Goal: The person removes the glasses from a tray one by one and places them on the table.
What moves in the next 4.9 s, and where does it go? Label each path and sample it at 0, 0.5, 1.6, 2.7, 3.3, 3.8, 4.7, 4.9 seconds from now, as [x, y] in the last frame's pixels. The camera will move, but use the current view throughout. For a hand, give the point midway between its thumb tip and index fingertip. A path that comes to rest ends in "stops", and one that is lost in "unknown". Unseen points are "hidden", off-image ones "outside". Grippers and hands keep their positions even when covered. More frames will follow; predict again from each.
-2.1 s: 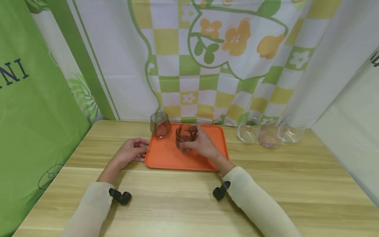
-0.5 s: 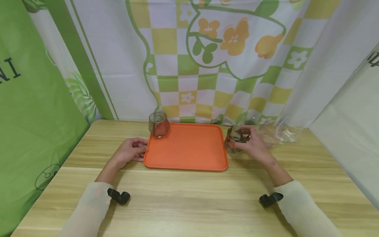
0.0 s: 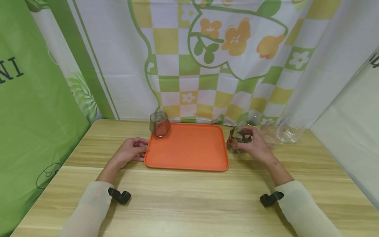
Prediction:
right hand: [240, 136] [239, 136] [239, 136] [241, 129] [226, 127] [203, 129] [176, 123] [172, 122]

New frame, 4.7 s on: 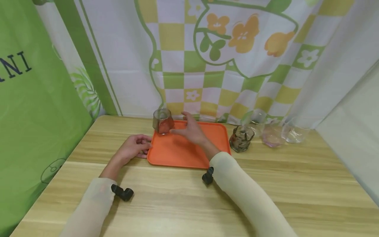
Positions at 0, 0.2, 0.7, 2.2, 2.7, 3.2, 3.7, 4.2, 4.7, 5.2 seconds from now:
smoky gray faceted glass: [163, 121] [163, 121] [163, 121] [164, 121] [170, 123] [189, 129] [216, 139] [248, 148] [269, 149] [275, 146]
right hand: [179, 121] [175, 120] [166, 119] [166, 119] [172, 121] [190, 127] [215, 137] [246, 146] [268, 147] [274, 144]

